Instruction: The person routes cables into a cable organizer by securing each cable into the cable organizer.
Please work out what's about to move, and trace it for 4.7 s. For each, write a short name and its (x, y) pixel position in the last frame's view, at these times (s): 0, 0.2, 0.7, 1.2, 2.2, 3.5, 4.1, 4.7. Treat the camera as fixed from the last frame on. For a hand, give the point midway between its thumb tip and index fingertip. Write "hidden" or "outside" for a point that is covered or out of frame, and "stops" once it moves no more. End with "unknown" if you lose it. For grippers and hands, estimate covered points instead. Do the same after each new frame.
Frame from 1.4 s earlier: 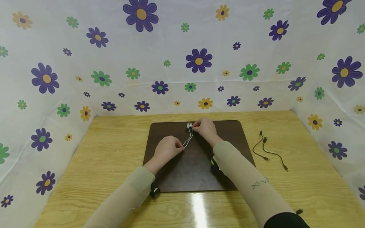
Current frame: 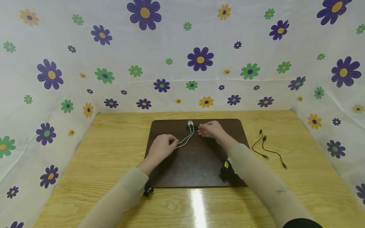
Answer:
left hand: (173, 140) (173, 140) (177, 142) (187, 144) (202, 149) (225, 158) (234, 166) (240, 174)
right hand: (192, 126) (195, 128) (197, 132) (200, 137) (213, 143) (241, 150) (252, 158) (266, 170)

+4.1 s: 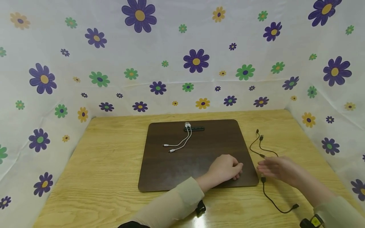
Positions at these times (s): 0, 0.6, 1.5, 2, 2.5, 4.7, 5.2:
black USB cable: (273, 203) (273, 203) (273, 203) (273, 203) (273, 202) (266, 193) (263, 187)
left hand: (233, 167) (239, 175) (243, 180) (248, 182) (252, 183) (249, 176) (245, 170)
right hand: (250, 158) (264, 170) (276, 192) unknown

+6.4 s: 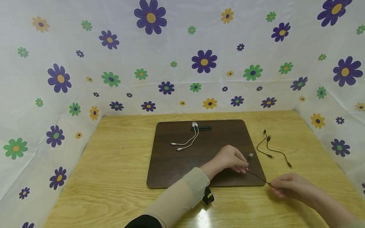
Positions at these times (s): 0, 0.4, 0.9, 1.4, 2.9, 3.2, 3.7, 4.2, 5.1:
black USB cable: (255, 175) (251, 172) (244, 167) (238, 161) (215, 146) (212, 144) (208, 140) (206, 138) (206, 137)
left hand: (239, 162) (234, 160) (228, 156) (223, 151) (202, 137) (199, 135) (196, 132) (195, 128) (194, 128)
right hand: (258, 181) (253, 177) (247, 172) (241, 166) (218, 151) (214, 148) (210, 147) (208, 144) (206, 141)

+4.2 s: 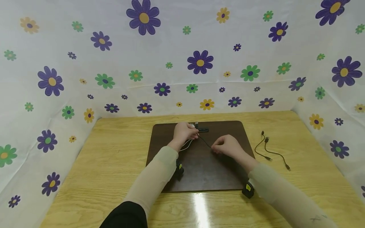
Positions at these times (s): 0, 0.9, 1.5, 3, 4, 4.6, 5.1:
black USB cable: (203, 140) (204, 138) (206, 138) (207, 141) (206, 146) (206, 154) (206, 146)
left hand: (192, 130) (191, 130) (191, 127) (192, 129) (190, 130) (191, 134) (201, 139)
right hand: (205, 146) (203, 143) (203, 142) (202, 147) (203, 149) (207, 149) (214, 149)

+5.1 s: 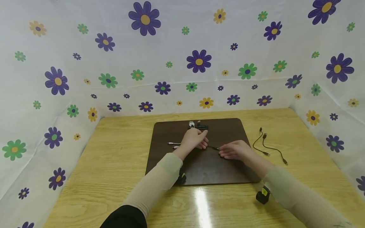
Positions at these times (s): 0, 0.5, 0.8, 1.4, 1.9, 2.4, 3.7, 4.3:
left hand: (201, 135) (210, 138) (215, 139) (223, 142) (230, 145) (236, 147) (246, 142) (246, 143)
right hand: (213, 145) (221, 144) (225, 145) (234, 147) (244, 148) (255, 149) (258, 149) (254, 152)

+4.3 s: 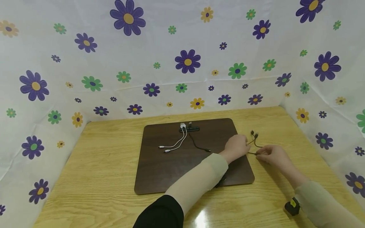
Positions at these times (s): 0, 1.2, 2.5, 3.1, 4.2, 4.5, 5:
black USB cable: (248, 144) (246, 146) (242, 144) (238, 141) (234, 141) (230, 140) (225, 141)
left hand: (238, 144) (235, 147) (235, 140) (232, 138) (225, 131) (221, 132) (216, 135)
right hand: (247, 152) (246, 153) (234, 150) (232, 149) stops

